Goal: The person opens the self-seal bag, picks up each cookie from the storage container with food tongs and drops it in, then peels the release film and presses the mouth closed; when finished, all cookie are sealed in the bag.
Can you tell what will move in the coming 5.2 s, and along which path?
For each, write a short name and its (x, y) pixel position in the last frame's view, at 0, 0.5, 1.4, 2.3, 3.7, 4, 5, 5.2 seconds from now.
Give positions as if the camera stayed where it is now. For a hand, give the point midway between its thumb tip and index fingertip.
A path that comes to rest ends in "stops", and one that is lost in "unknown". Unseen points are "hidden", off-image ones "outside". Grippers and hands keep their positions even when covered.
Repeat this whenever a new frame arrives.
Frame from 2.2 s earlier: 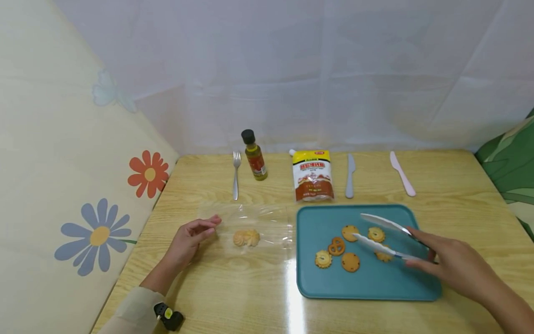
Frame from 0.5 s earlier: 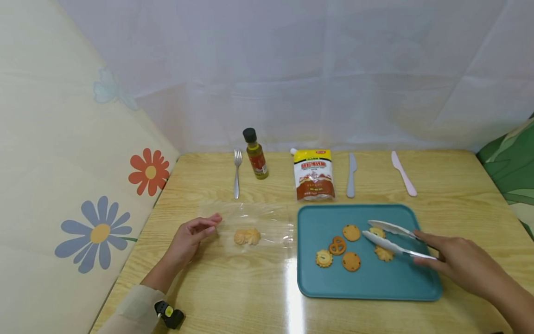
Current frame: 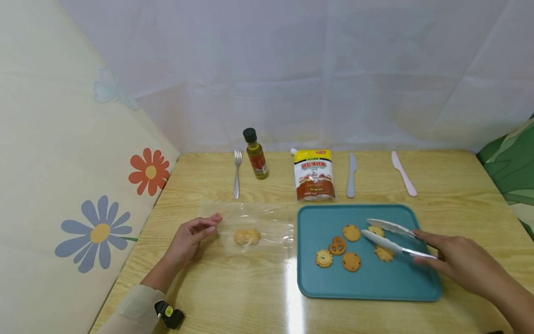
white-tipped metal food tongs: (402, 240) (396, 237) (363, 230) (322, 230) (277, 233) (272, 232) (290, 232) (299, 233)
pale yellow scalloped cookie: (375, 232) (368, 229) (335, 224) (294, 229) (253, 236) (248, 235) (246, 241) (246, 241)
right hand: (391, 244) (384, 241) (350, 230) (309, 230) (265, 231) (258, 230) (278, 231) (288, 232)

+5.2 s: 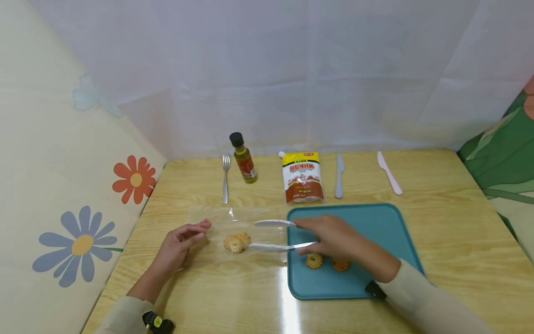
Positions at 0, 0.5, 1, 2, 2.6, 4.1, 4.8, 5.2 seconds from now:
white-tipped metal food tongs: (289, 236) (313, 242) (345, 244) (376, 241) (377, 240) (346, 236) (305, 234) (289, 231)
golden round cookie with dark specks: (341, 233) (341, 233) (341, 233) (341, 233) (341, 231) (310, 232) (271, 236) (256, 235)
right hand: (278, 235) (301, 242) (333, 242) (363, 242) (364, 242) (333, 235) (293, 234) (277, 231)

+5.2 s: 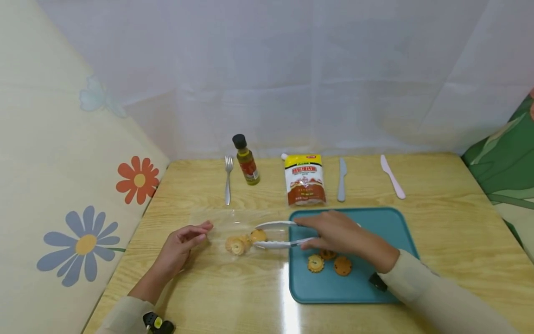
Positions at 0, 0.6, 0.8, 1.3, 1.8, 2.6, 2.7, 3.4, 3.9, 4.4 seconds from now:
white-tipped metal food tongs: (290, 234) (271, 234) (267, 235) (266, 236) (269, 236) (286, 237) (289, 237) (321, 243) (347, 244) (380, 250)
golden round cookie with dark specks: (258, 237) (238, 239) (235, 239) (234, 240) (236, 234) stops
right hand: (279, 233) (259, 233) (256, 234) (254, 234) (258, 233) (275, 236) (278, 237) (309, 242) (334, 243) (366, 251)

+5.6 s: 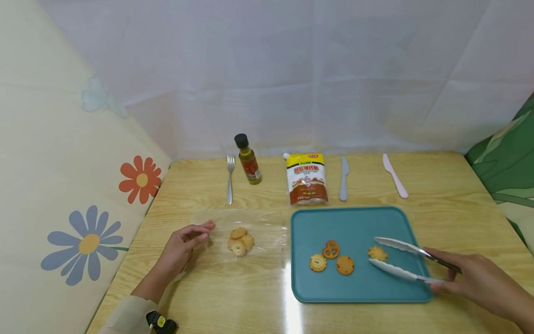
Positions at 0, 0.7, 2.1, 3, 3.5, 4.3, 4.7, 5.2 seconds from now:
white-tipped metal food tongs: (416, 264) (415, 262) (361, 241) (325, 229) (303, 230) (280, 233) (281, 232) (291, 233)
golden scalloped cookie with dark specks: (378, 254) (376, 250) (326, 236) (292, 229) (272, 233) (252, 236) stops
right hand: (405, 265) (402, 262) (347, 240) (313, 230) (289, 230) (267, 232) (269, 231) (279, 232)

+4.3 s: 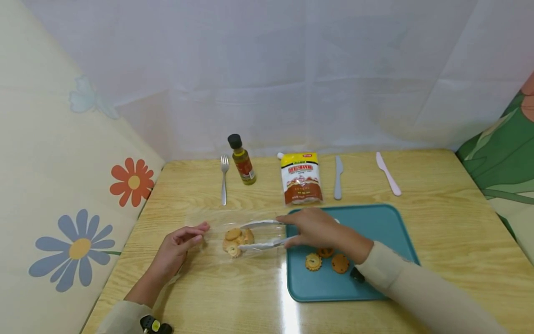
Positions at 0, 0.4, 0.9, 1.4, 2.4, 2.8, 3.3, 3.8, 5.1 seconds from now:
white-tipped metal food tongs: (275, 233) (276, 232) (286, 233) (302, 236) (336, 250) (339, 253) stops
pale yellow scalloped cookie: (314, 262) (314, 262) (314, 262) (314, 262) (314, 262) (314, 262) (314, 262) (311, 253) (313, 251)
right hand: (262, 232) (264, 231) (274, 232) (291, 236) (323, 249) stops

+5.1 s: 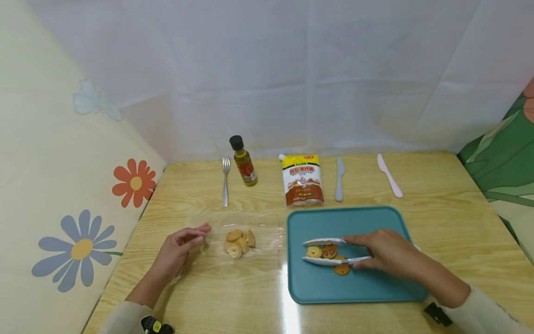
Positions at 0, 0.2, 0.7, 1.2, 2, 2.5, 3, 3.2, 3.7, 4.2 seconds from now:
white-tipped metal food tongs: (342, 251) (344, 251) (344, 251) (339, 245) (332, 240) (321, 235) (319, 234) (318, 234) (328, 243) (333, 245)
pale yellow scalloped cookie: (314, 252) (315, 252) (315, 252) (310, 246) (303, 242) (299, 242) (299, 245) stops
right hand: (327, 250) (328, 251) (329, 250) (325, 245) (317, 241) (307, 236) (306, 236) (304, 235) (314, 242) (319, 245)

